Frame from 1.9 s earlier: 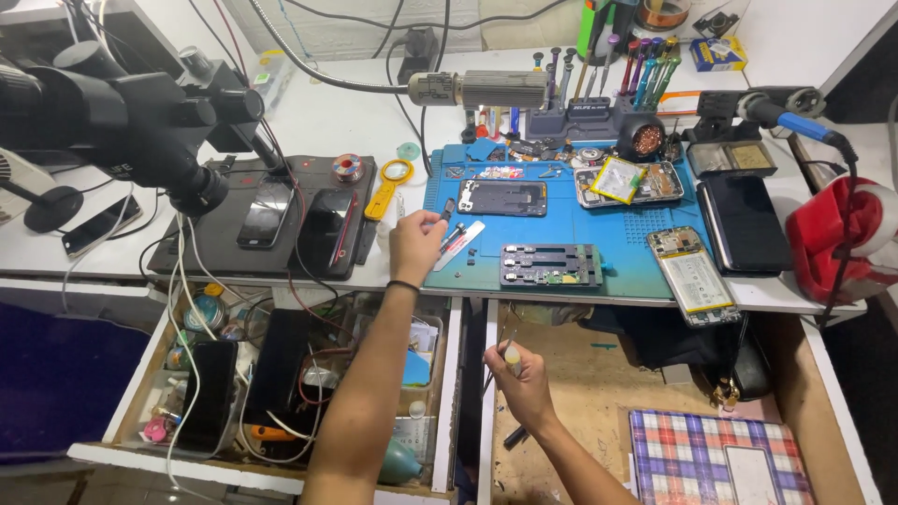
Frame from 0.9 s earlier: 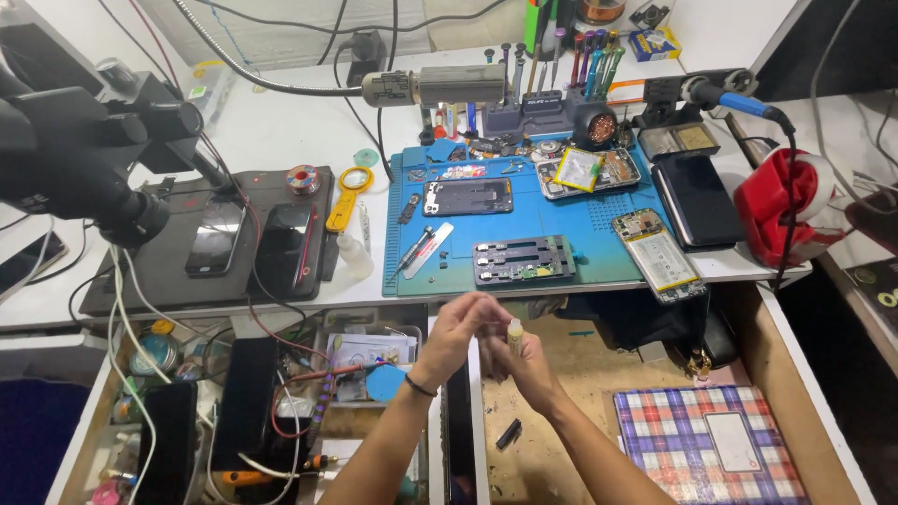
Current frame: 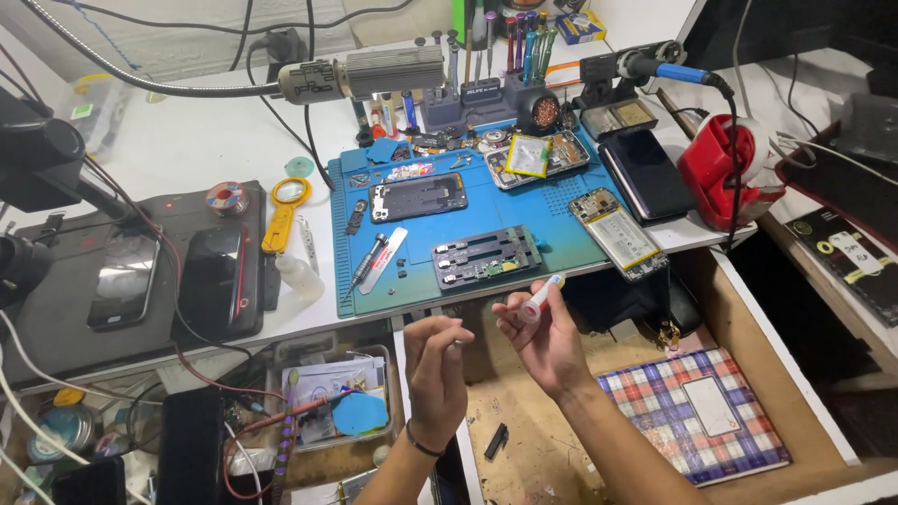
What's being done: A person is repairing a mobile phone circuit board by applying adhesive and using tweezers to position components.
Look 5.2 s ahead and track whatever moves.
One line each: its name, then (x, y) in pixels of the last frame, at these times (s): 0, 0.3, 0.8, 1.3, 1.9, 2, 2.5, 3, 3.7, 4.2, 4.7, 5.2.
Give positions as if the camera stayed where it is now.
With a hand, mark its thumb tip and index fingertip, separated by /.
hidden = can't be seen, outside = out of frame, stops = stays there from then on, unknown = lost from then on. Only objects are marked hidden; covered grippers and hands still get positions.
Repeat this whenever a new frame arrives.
yellow flux syringe: (542, 296) (536, 299) (551, 306) (521, 351) (519, 347) (520, 347) (519, 346) (521, 346) (523, 346) (523, 345) (523, 348) (561, 326)
curved metal tweezers: (457, 344) (470, 374) (463, 332) (475, 352) (472, 352) (474, 352) (472, 353) (474, 353) (476, 354) (475, 352) (475, 354) (415, 338)
left hand: (449, 345)/(469, 335) (478, 380)/(476, 371) (449, 336)/(462, 327) (458, 345)/(468, 347) (457, 345)/(466, 349) (457, 344)/(466, 348) (457, 346)/(466, 350) (459, 346)/(467, 350) (460, 348)/(469, 351) (459, 344)/(468, 348) (459, 346)/(468, 350) (386, 321)/(415, 334)
right hand: (553, 284)/(533, 293) (548, 286)/(527, 297) (544, 300)/(539, 319) (498, 345)/(505, 351) (493, 343)/(498, 351) (493, 341)/(497, 351) (493, 342)/(496, 351) (492, 341)/(495, 350) (493, 341)/(498, 349) (494, 341)/(497, 349) (493, 343)/(496, 351) (540, 318)/(535, 333)

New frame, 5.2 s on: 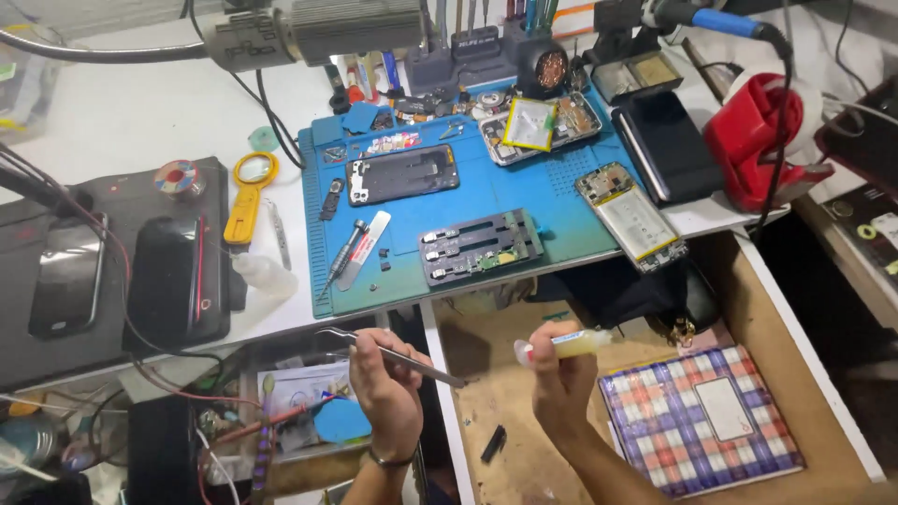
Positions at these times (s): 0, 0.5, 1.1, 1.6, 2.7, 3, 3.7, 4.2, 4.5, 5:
yellow flux syringe: (564, 345) (539, 350) (519, 334) (470, 364) (539, 301) (541, 300) (540, 308) (543, 309) (544, 308) (551, 304)
curved metal tweezers: (396, 356) (343, 350) (395, 342) (412, 352) (467, 304) (487, 309) (500, 324) (502, 326) (502, 325) (486, 319)
left hand: (361, 338)/(395, 351) (336, 343)/(369, 351) (399, 351)/(412, 315) (479, 361)/(472, 334) (480, 310)/(469, 283) (491, 333)/(487, 325) (504, 339)/(505, 335) (505, 339)/(505, 336) (504, 340)/(505, 336) (502, 333)/(492, 318)
right hand: (540, 337)/(534, 350) (506, 347)/(515, 359) (489, 340)/(499, 355) (450, 381)/(453, 358) (554, 306)/(540, 293) (556, 307)/(542, 299) (555, 307)/(541, 301) (558, 307)/(543, 301) (558, 307)/(544, 301) (564, 305)/(549, 298)

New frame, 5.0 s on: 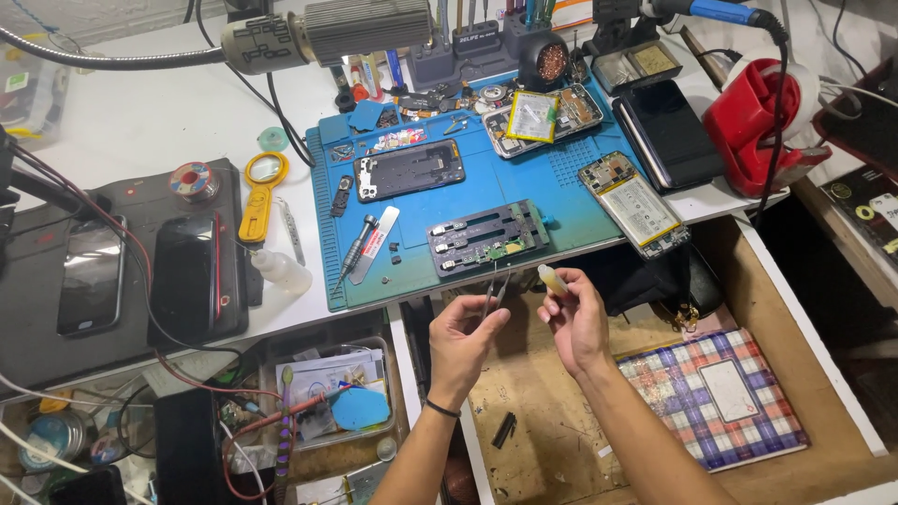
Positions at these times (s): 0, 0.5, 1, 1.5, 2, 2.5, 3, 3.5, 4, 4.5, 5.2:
yellow flux syringe: (554, 283) (578, 272) (593, 269) (582, 274) (549, 297) (571, 273) (557, 263) (570, 269) (596, 265) (593, 264) (584, 264)
curved metal tweezers: (492, 299) (469, 301) (483, 308) (479, 311) (464, 315) (483, 305) (471, 307) (465, 351) (426, 340) (409, 309) (452, 285)
left hand: (508, 312)/(498, 298) (480, 300)/(470, 280) (481, 306)/(494, 296) (476, 306)/(485, 298) (462, 303)/(470, 307) (490, 311)/(485, 299) (472, 305)/(467, 288) (459, 313)/(471, 290) (451, 312)/(453, 283) (437, 301)/(448, 285) (479, 276)/(484, 269)
right hand: (567, 284)/(553, 278) (593, 274)/(579, 266) (605, 274)/(594, 263) (597, 277)/(585, 268) (562, 298)/(551, 294) (585, 277)/(574, 269) (545, 274)/(553, 265) (563, 267)/(548, 290) (599, 260)/(567, 274) (594, 264)/(553, 259) (589, 262)/(554, 242)

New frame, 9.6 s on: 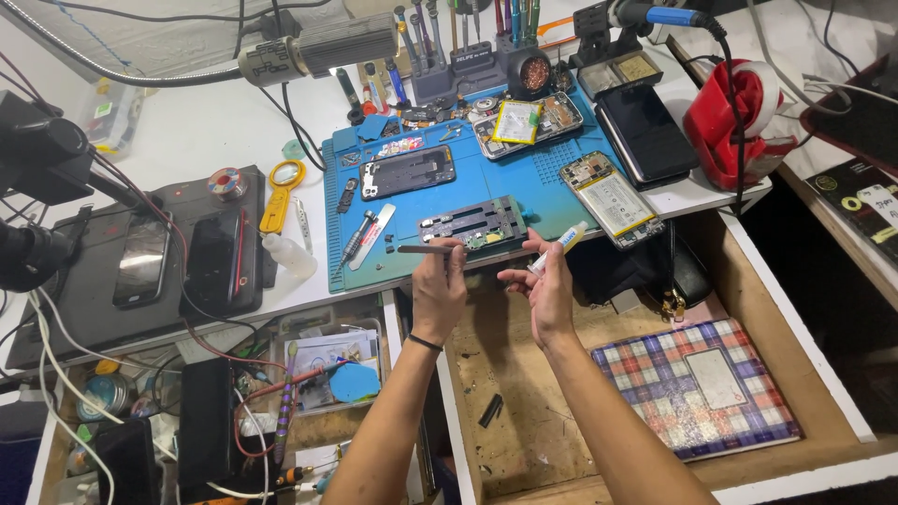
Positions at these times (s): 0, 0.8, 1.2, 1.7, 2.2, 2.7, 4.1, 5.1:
yellow flux syringe: (558, 247) (560, 248) (561, 249) (526, 268) (500, 273) (499, 276) (477, 310) (518, 303)
curved metal tweezers: (431, 250) (427, 251) (397, 271) (378, 299) (392, 304) hidden (368, 286) (345, 263)
left hand: (458, 248)/(460, 249) (455, 248)/(458, 247) (419, 266)/(434, 261) (402, 284)/(412, 277) (410, 280)/(409, 278) (421, 290)/(425, 278) (403, 290)/(403, 274) (370, 288)/(368, 288)
right hand: (560, 244)/(528, 239) (561, 245)/(530, 243) (562, 246)/(530, 245) (517, 265)/(496, 265) (486, 277)/(471, 284) (493, 277)/(473, 281) (446, 319)/(458, 336) (496, 313)/(497, 310)

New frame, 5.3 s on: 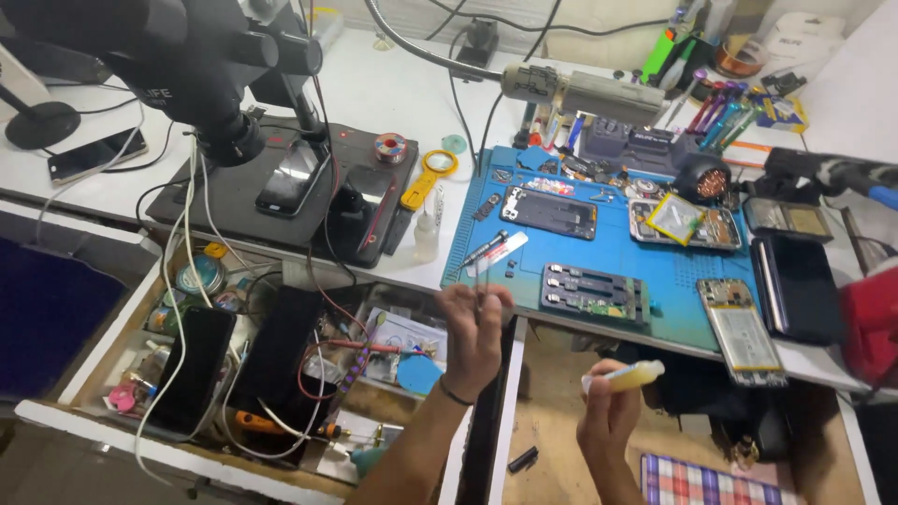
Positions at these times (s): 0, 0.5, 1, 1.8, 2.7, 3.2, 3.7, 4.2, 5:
yellow flux syringe: (624, 377) (597, 367) (602, 372) (592, 372) (406, 266) (427, 260) stops
curved metal tweezers: (481, 288) (352, 225) (401, 232) hidden hidden hidden (396, 257) stops
left hand: (488, 300)/(475, 298) (358, 247)/(348, 236) (407, 234)/(399, 235) (418, 247)/(417, 234) (422, 270)/(408, 269) (437, 273)/(420, 264) (583, 437)/(590, 436) (595, 461)/(549, 466) (591, 451)/(587, 455)
right hand: (600, 377)/(588, 377) (576, 376)/(567, 372) (580, 375)/(570, 374) (569, 377)/(557, 376) (550, 373)/(556, 346) (560, 369)/(565, 346) (589, 356)/(584, 343) (703, 305)/(716, 281) (896, 221)/(896, 215)

